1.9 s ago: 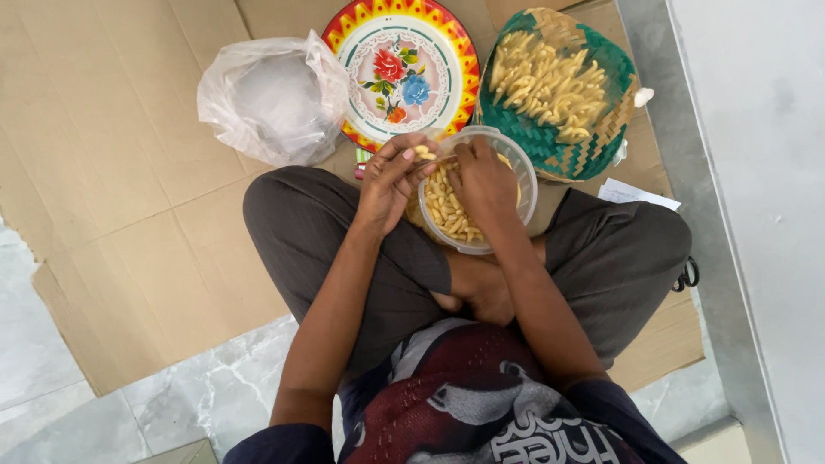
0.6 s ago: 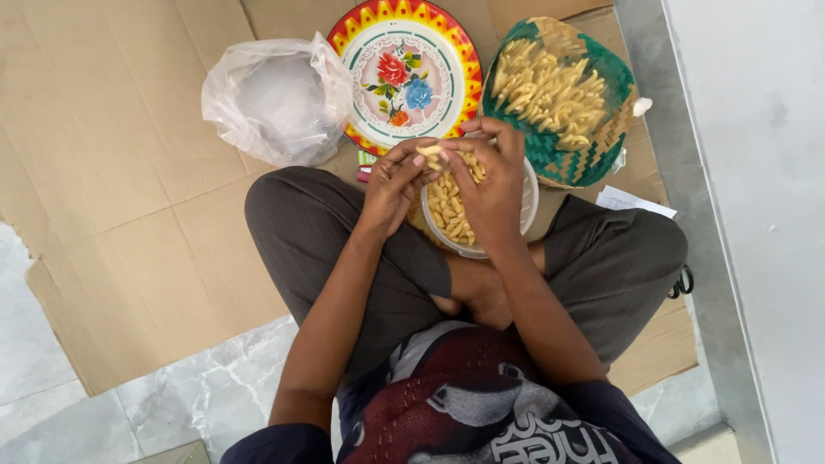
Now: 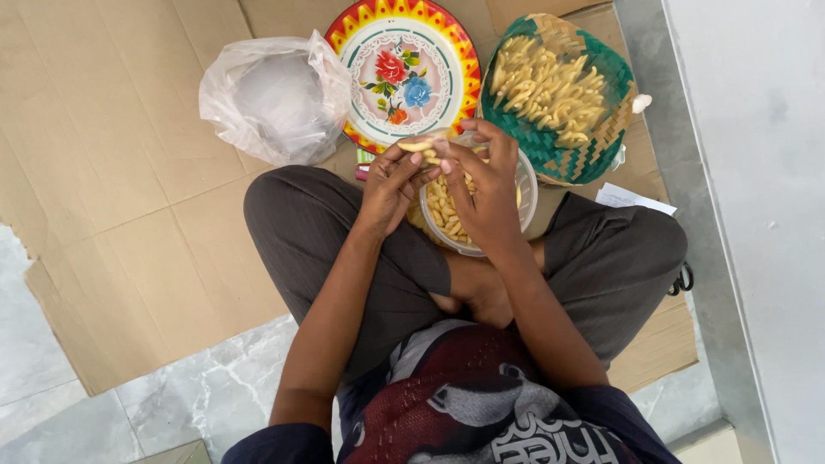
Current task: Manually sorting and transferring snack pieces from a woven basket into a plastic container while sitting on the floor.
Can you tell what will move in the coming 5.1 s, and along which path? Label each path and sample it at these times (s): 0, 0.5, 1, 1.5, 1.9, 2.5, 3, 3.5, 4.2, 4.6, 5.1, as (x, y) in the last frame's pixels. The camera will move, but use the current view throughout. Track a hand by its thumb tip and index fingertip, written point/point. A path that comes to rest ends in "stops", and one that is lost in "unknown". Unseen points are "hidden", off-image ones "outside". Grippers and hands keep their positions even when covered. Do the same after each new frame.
small clear plastic snack pouch: (425, 147) (427, 150) (426, 150) (423, 148) (425, 147) (425, 150) (428, 150) (425, 152) (425, 149) (576, 103) (585, 113)
yellow snack stick: hidden hidden hidden hidden hidden (494, 186) (448, 139) (414, 146) (409, 142) hidden hidden
left hand: (416, 155)/(425, 140) (408, 147)/(424, 138) (406, 145)/(422, 137) (406, 145)/(423, 135) (407, 149)/(425, 135) (409, 153)/(424, 139) (411, 153)/(426, 140) (411, 154)/(424, 139) (409, 152)/(422, 132) (390, 146)/(394, 131) (392, 146)/(394, 133)
right hand: (446, 158)/(431, 140) (499, 172)/(489, 165) (465, 235)/(454, 202) (466, 196)/(465, 179) (487, 175)/(479, 167) (474, 178)/(476, 170) (455, 143)/(467, 142) (441, 143)/(427, 138) (443, 155)/(441, 147) (593, 121)/(592, 119) (563, 125)/(560, 124)

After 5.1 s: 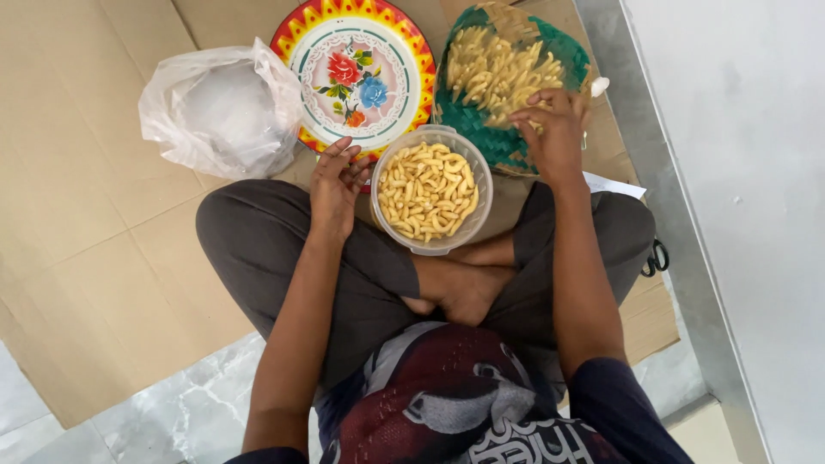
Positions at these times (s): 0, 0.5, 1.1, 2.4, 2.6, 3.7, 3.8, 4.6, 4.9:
small clear plastic snack pouch: (535, 106) (534, 114) (528, 121) (528, 125) (530, 121) (534, 125) (534, 119) (526, 116) (524, 111)
right hand: (515, 120)/(511, 118) (526, 120)/(523, 124) (527, 126)/(525, 122) (539, 146)/(539, 124) (542, 132)/(540, 119) (548, 134)/(551, 120) (546, 138)/(548, 123) (522, 138)/(523, 133) (526, 121)/(532, 122)

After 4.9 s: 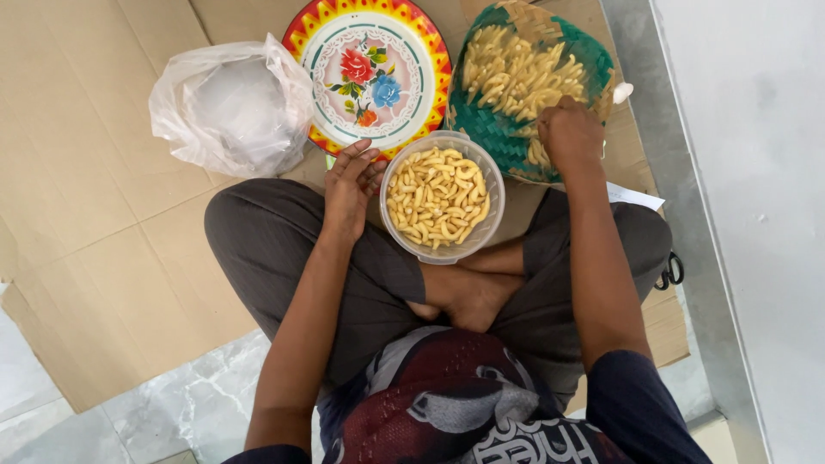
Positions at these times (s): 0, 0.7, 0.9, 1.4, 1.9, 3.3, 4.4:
left hand: (364, 156)/(367, 141) (366, 155)/(368, 140) (367, 154)/(369, 140) (368, 154)/(370, 140) (367, 154)/(369, 140) (361, 146)/(367, 143) (271, 112)/(264, 82)
right hand: (540, 127)/(546, 128) (543, 149)/(553, 175) (539, 160)/(551, 182) (547, 148)/(554, 159) (559, 139)/(563, 134) (613, 170)/(626, 135) (646, 180)/(659, 154)

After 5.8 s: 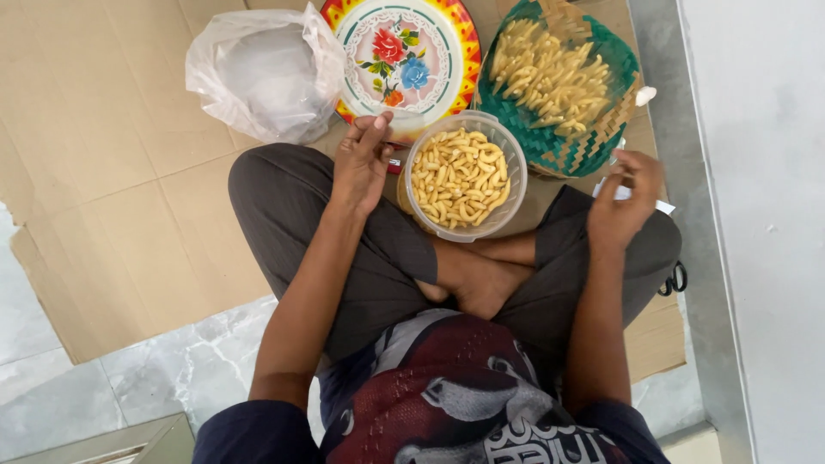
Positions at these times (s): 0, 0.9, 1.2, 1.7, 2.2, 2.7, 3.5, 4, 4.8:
small clear plastic snack pouch: (402, 125) (416, 135) (417, 135) (420, 136) (423, 133) (422, 129) (410, 118) (413, 117) (425, 124)
yellow snack stick: hidden (479, 175) (469, 134) (428, 131) (427, 131) (417, 136) (409, 126) (412, 126) (420, 132)
left hand: (378, 120)/(375, 121) (397, 127)/(405, 124) (400, 129)/(408, 127) (404, 129)/(414, 124) (402, 128)/(404, 119) (401, 128)/(403, 121) (391, 122)/(396, 106) (395, 126)/(398, 107) (405, 132)/(413, 113)
right hand: (620, 169)/(612, 151) (486, 175)/(487, 168) (484, 136)/(480, 128) (442, 129)/(437, 124) (436, 133)/(441, 127) (424, 141)/(416, 130) (472, 211)/(478, 208) (446, 214)/(449, 206) (444, 122)/(453, 116)

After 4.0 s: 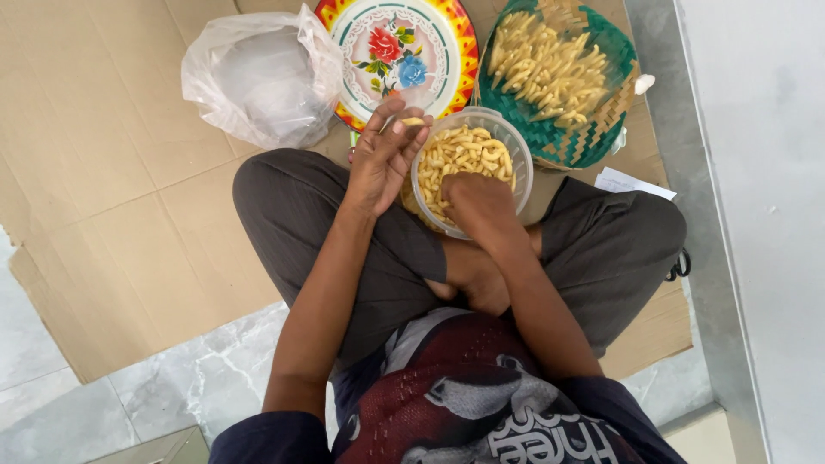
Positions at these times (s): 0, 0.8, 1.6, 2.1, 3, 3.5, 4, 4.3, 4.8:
yellow snack stick: hidden (440, 113) (409, 120) (407, 117) (410, 118) hidden hidden hidden hidden
yellow snack stick: hidden hidden hidden hidden (425, 101) (412, 111) (408, 113) stops
left hand: (397, 123)/(399, 103) (407, 129)/(414, 108) (408, 129)/(414, 108) (399, 121)/(411, 104) (405, 126)/(412, 108) (407, 127)/(416, 108) (403, 126)/(412, 107) stops
right hand: (451, 210)/(454, 202) (447, 117)/(456, 111) (444, 130)/(428, 114) (455, 188)/(463, 182) (438, 113)/(448, 107) (433, 118)/(427, 109) (460, 115)/(445, 103) (460, 183)/(452, 168) (448, 187)/(453, 182)

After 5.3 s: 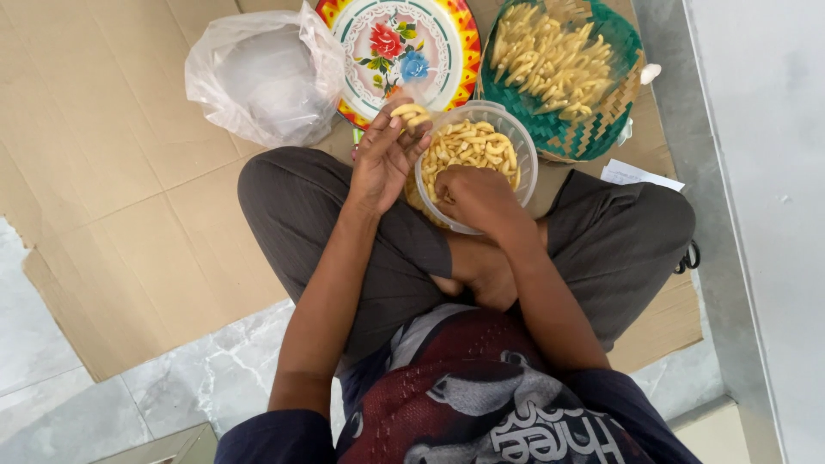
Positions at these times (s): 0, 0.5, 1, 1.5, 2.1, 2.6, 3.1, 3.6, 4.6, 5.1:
small clear plastic snack pouch: (412, 110) (418, 112) (423, 115) (427, 116) (422, 116) (421, 115) (424, 116) (426, 117) (429, 118) (431, 111)
yellow snack stick: hidden (467, 149) (472, 106) (424, 105) (413, 113) hidden hidden hidden hidden hidden
yellow snack stick: hidden hidden hidden hidden hidden hidden (500, 151) (480, 117) (431, 107) hidden
left hand: (395, 120)/(408, 100) (400, 122)/(412, 101) (400, 122)/(414, 106) (408, 125)/(416, 109) (407, 125)/(415, 106) (400, 121)/(415, 103) (399, 121)/(415, 105) (406, 122)/(420, 108) (412, 127)/(420, 112) (409, 127)/(415, 101)
right hand: (443, 205)/(451, 199) (473, 148)/(471, 134) (485, 110)/(489, 99) (437, 111)/(443, 104) (436, 124)/(427, 108) (510, 125)/(507, 123) (501, 155)/(506, 145) (489, 122)/(488, 108) (444, 109)/(451, 106) (459, 105)/(454, 87)

